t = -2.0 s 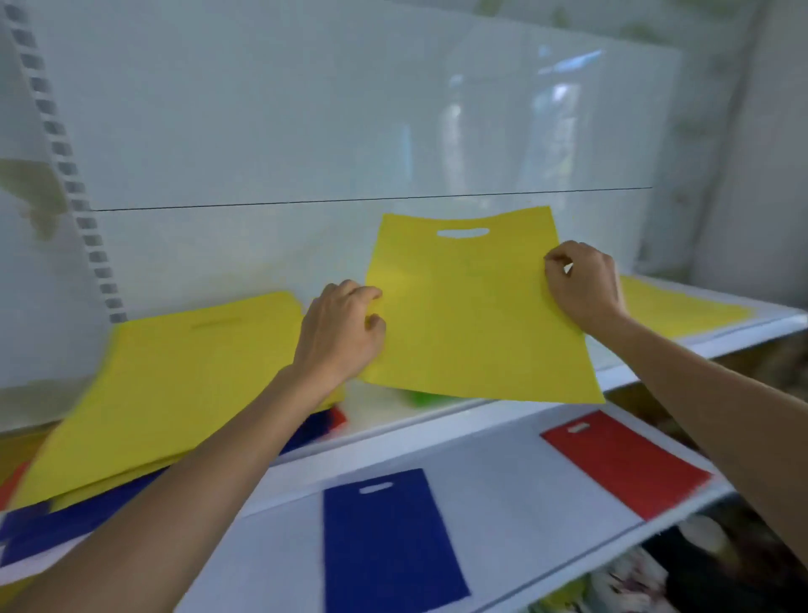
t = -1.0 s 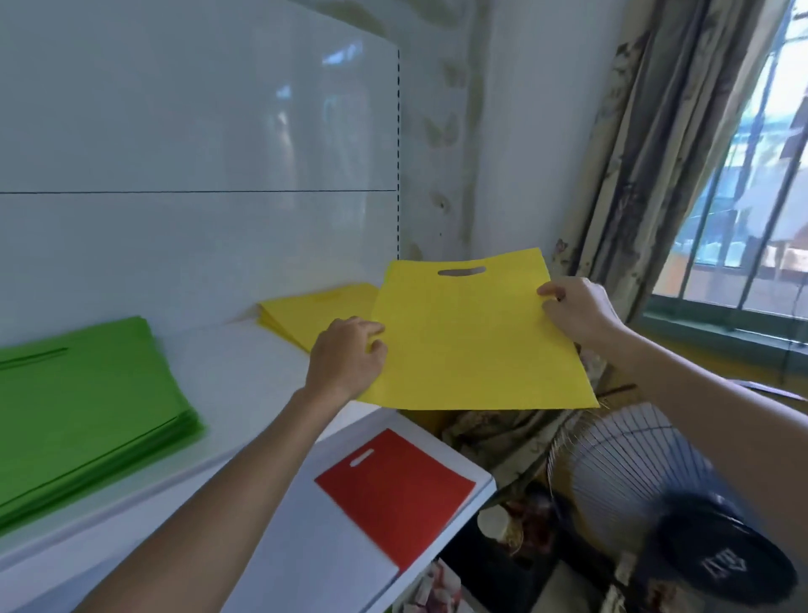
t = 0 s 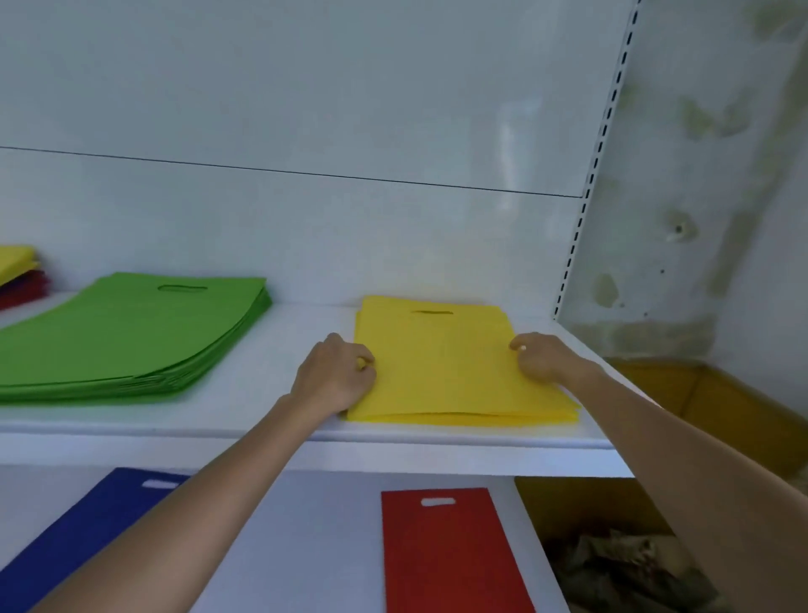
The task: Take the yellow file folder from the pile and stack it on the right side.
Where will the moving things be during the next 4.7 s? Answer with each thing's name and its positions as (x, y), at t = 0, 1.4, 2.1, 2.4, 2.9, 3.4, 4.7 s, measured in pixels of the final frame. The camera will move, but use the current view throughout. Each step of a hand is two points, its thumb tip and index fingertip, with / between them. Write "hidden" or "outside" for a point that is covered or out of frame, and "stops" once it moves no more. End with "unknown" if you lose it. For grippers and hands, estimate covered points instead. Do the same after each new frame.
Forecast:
yellow bag-like folder with handle slot: (444, 359) hidden hidden hidden hidden (461, 326) (461, 326)
yellow bag-like folder with handle slot: (13, 260) (13, 260) (13, 260) (13, 260) (17, 335) outside (530, 509)
left hand: (368, 360)/(374, 355) outside outside outside outside outside (376, 419)/(406, 378)
right hand: (525, 352)/(512, 344) outside outside outside outside outside (751, 578)/(754, 508)

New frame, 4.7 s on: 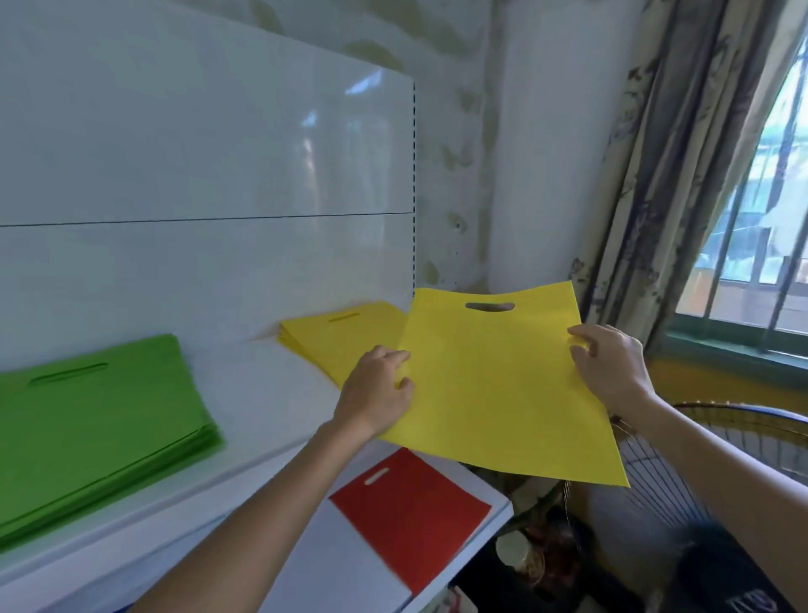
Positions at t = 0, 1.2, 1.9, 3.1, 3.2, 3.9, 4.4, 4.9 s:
yellow bag-like folder with handle slot: (495, 383) (368, 349) (348, 336) stops
left hand: (408, 372)/(406, 345) (343, 359)/(325, 354) (30, 430)/(12, 406) unknown
right hand: (582, 346)/(572, 327) (416, 324)/(413, 321) (208, 338)/(186, 307) outside outside outside outside outside

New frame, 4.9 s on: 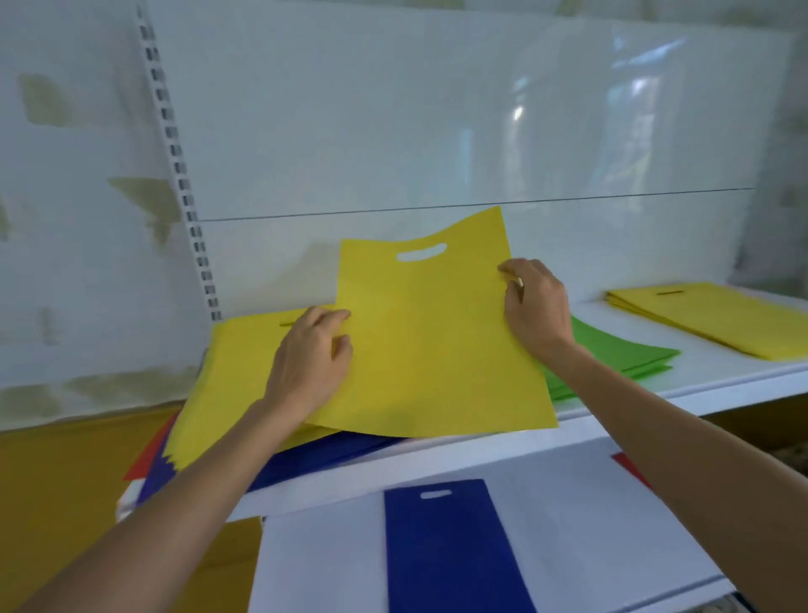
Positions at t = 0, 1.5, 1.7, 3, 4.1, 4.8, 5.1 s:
yellow bag-like folder with handle slot: (432, 339) outside (807, 295) outside stops
yellow bag-like folder with handle slot: (240, 379) (240, 379) (240, 379) (240, 379) (240, 379) (308, 373) (308, 359)
left hand: (342, 329)/(345, 304) (775, 308)/(762, 288) (735, 290)/(720, 272) (619, 369)/(589, 348) (251, 397)/(243, 378) (235, 371)/(215, 394) (205, 363)/(214, 363)
right hand: (517, 281)/(504, 262) outside outside (599, 309)/(578, 300) (326, 321)/(311, 309) (376, 332)/(388, 328) (383, 330)/(388, 325)

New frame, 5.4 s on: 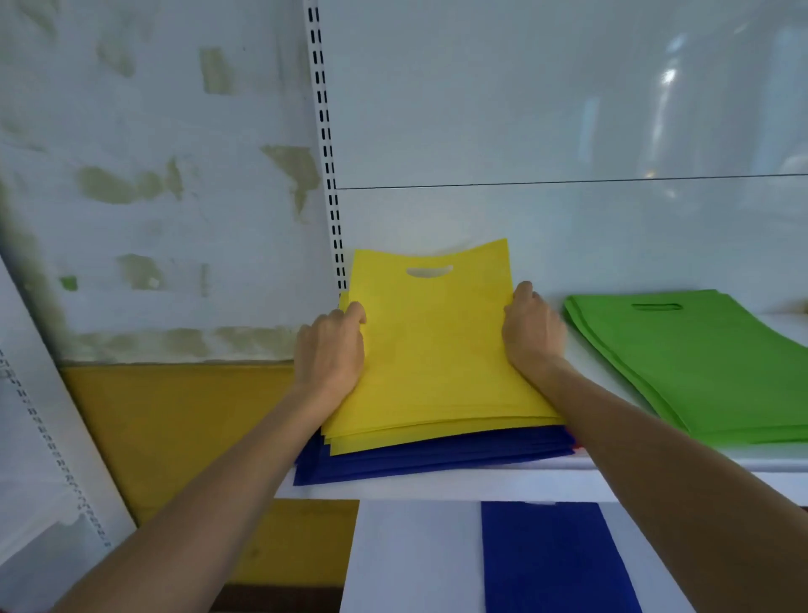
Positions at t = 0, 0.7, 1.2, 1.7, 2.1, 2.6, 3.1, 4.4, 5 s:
yellow bag-like folder with handle slot: (436, 339) outside outside outside outside outside outside stops
yellow bag-like folder with handle slot: hidden (401, 315) (401, 315) (401, 315) (401, 315) (401, 315) (401, 315) (401, 315) (422, 347)
left hand: (349, 318)/(356, 308) outside/(805, 319) outside outside outside outside outside (379, 391)/(371, 365) (352, 352)/(336, 380)
right hand: (521, 305)/(521, 299) outside unknown

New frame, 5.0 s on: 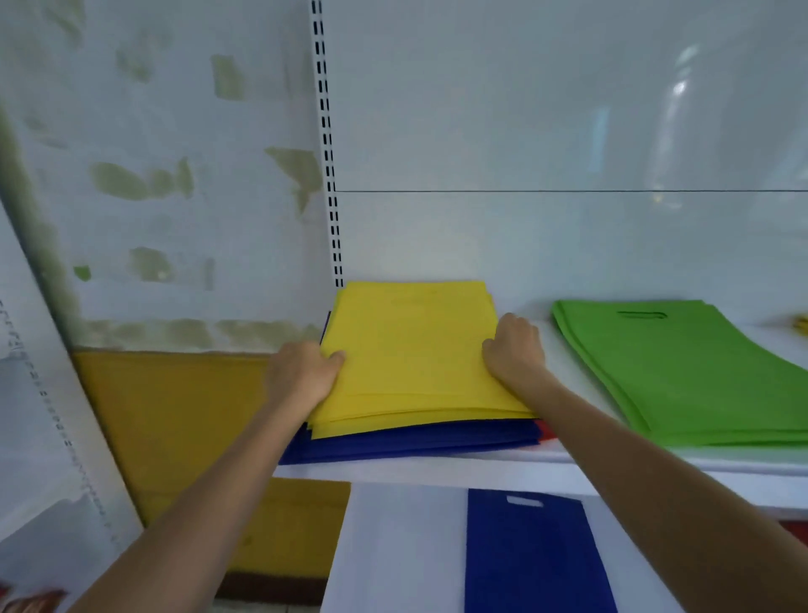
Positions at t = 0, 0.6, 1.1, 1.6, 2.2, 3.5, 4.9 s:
yellow bag-like folder with handle slot: (414, 348) (418, 351) (456, 332) outside outside outside outside
left hand: (340, 347)/(324, 373) (326, 350)/(336, 334) (357, 332)/(370, 305) outside outside outside (415, 426)/(406, 396)
right hand: (498, 338)/(503, 332) (508, 331)/(506, 335) (559, 306)/(537, 269) outside outside outside (492, 305)/(475, 294)

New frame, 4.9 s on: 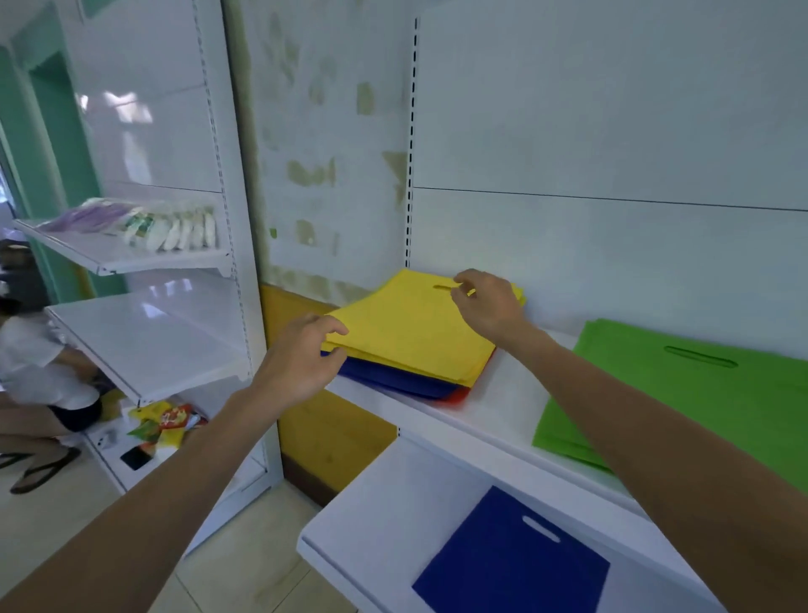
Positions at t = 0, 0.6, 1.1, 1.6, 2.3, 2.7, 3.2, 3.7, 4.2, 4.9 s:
yellow bag-like folder with handle slot: (414, 322) (414, 322) (427, 332) (426, 316) outside hidden hidden outside outside outside
left hand: (340, 344)/(348, 327) (364, 300)/(360, 290) (358, 298)/(365, 285) (349, 288)/(363, 289) (686, 425)/(724, 403) unknown
right hand: (454, 285)/(455, 276) (497, 293)/(501, 297) (480, 323)/(505, 322) (487, 307)/(499, 302) outside unknown

